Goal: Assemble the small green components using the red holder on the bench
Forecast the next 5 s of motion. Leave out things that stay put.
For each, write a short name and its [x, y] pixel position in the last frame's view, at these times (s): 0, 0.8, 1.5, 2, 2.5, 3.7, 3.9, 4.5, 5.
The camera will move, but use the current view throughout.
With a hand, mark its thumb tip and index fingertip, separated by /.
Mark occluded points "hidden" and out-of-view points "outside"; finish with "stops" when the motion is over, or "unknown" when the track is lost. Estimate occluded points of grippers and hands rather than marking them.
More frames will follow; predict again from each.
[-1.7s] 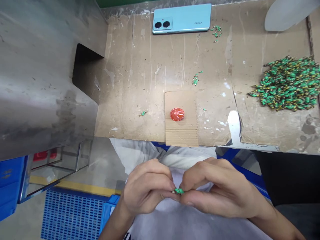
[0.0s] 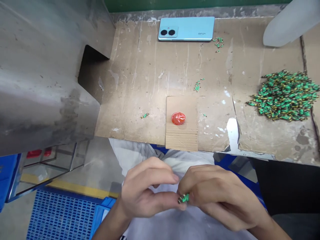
small green and gold toy figure: [185, 198] [185, 186] [177, 179] [178, 178] [175, 172] [181, 178] [183, 178] [181, 192] [181, 199]
left hand: [192, 199]/[178, 185] [175, 184]/[184, 183] [175, 182]/[172, 184] [175, 180]/[176, 183] [171, 174]/[177, 172] [180, 180]/[181, 175] [194, 196]/[180, 183] [178, 188]/[178, 196] [178, 191]/[180, 203]
right hand: [196, 205]/[185, 211] [190, 191]/[186, 202] [183, 184]/[178, 195] [177, 180]/[183, 183] [177, 177]/[180, 180] [185, 178]/[185, 183] [188, 180]/[188, 182] [179, 198]/[180, 199] [183, 206]/[181, 215]

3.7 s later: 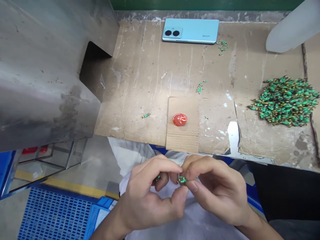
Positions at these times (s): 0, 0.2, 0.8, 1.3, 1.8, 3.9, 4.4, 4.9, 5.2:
small green and gold toy figure: [182, 180] [185, 180] [182, 194] [182, 201] [184, 201] hidden hidden hidden hidden
left hand: [180, 182]/[183, 177] [196, 198]/[182, 185] [180, 190]/[179, 198] [180, 194]/[180, 206] [182, 195]/[181, 200] unknown
right hand: [187, 180]/[187, 185] [190, 182]/[190, 184] [180, 200]/[181, 201] [185, 208]/[183, 218] [185, 204]/[182, 214] [280, 109]/[276, 105] [224, 110]/[216, 112] [207, 121]/[205, 126] [187, 160]/[182, 164]

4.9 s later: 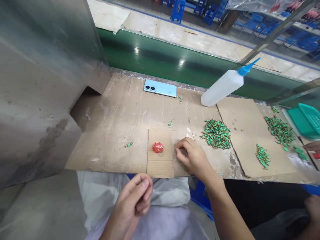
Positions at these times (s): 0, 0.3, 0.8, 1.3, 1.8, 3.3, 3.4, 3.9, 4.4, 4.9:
small green and gold toy figure: hidden hidden hidden hidden hidden [148, 186] [149, 187] [155, 189] [158, 191] [161, 195]
small green and gold toy figure: hidden hidden hidden hidden hidden [135, 188] [135, 189] [138, 192] [141, 196] hidden
tiny green plastic part: hidden hidden [160, 188] [166, 166] [164, 145] [173, 166] [173, 167] [174, 175] [165, 183] [163, 187]
left hand: [151, 177]/[150, 189] [160, 184]/[164, 196] [156, 193]/[161, 199] [155, 189]/[160, 192] [148, 182]/[152, 187] [152, 187]/[151, 187] [152, 187]/[151, 186] [159, 189]/[157, 186] [158, 190]/[159, 188] [162, 197]/[164, 193]
right hand: [178, 149]/[177, 152] [166, 184]/[163, 188] [165, 188]/[160, 192] [168, 167]/[169, 171] [166, 148]/[166, 151] [177, 167]/[177, 170] [177, 168]/[177, 170] [178, 177]/[176, 177] [165, 185]/[166, 189] [162, 191]/[164, 195]

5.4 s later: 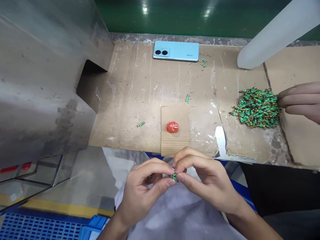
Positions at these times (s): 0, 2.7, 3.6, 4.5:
small green and gold toy figure: [174, 177] [206, 207] [196, 217] [185, 201]
right hand: [175, 175]/[176, 180] [195, 211]/[189, 201] [195, 220]/[194, 234] [195, 212]/[182, 206]

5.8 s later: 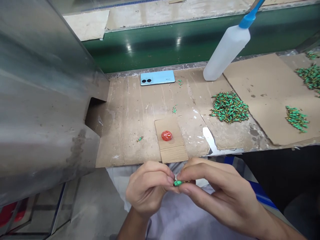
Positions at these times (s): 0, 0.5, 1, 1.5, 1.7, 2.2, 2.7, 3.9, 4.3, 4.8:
small green and gold toy figure: [178, 183] [180, 182] [182, 184] [181, 180] [180, 179] [178, 175] [178, 174] hidden hidden hidden
small green and gold toy figure: hidden hidden hidden hidden [157, 186] [157, 182] [156, 182] [135, 172] [142, 171] [152, 170]
left hand: [177, 180]/[173, 186] [187, 188]/[177, 181] [177, 185]/[184, 181] [175, 180]/[182, 179] [174, 179]/[180, 180] [172, 176]/[180, 176] [173, 178]/[179, 174] [141, 169]/[141, 169] [140, 178]/[142, 175] [146, 169]/[145, 170]
right hand: [179, 185]/[177, 189] [188, 186]/[180, 188] [189, 183]/[182, 188] [187, 180]/[180, 185] [186, 178]/[180, 184] [181, 177]/[181, 181] [179, 177]/[183, 178] [234, 100]/[232, 99] [178, 110]/[176, 111] [179, 110]/[180, 112]

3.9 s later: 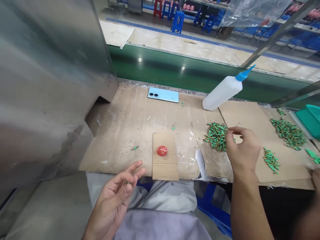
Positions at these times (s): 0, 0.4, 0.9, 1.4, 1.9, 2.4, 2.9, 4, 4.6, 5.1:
small green and gold toy figure: [126, 183] [134, 183] [145, 185] [156, 186] [158, 184] [160, 183] hidden [156, 169] stops
tiny green plastic part: hidden hidden hidden [177, 171] [173, 173] [169, 175] [166, 177] [169, 150] [169, 151] [172, 150]
left hand: [134, 181]/[132, 181] [133, 191]/[134, 188] [140, 183]/[137, 183] [162, 186]/[162, 185] [166, 179]/[170, 185] [165, 181]/[167, 186] [164, 174]/[166, 179] [158, 168]/[160, 164] [157, 170]/[159, 166] [156, 172]/[158, 166]
right hand: [228, 132]/[225, 131] [178, 129]/[175, 128] [179, 128]/[180, 130] [176, 170]/[175, 169] [167, 179]/[166, 181] [168, 181]/[167, 185] [165, 178]/[165, 178] [170, 151]/[170, 153] [170, 152]/[170, 154] [174, 151]/[174, 153]

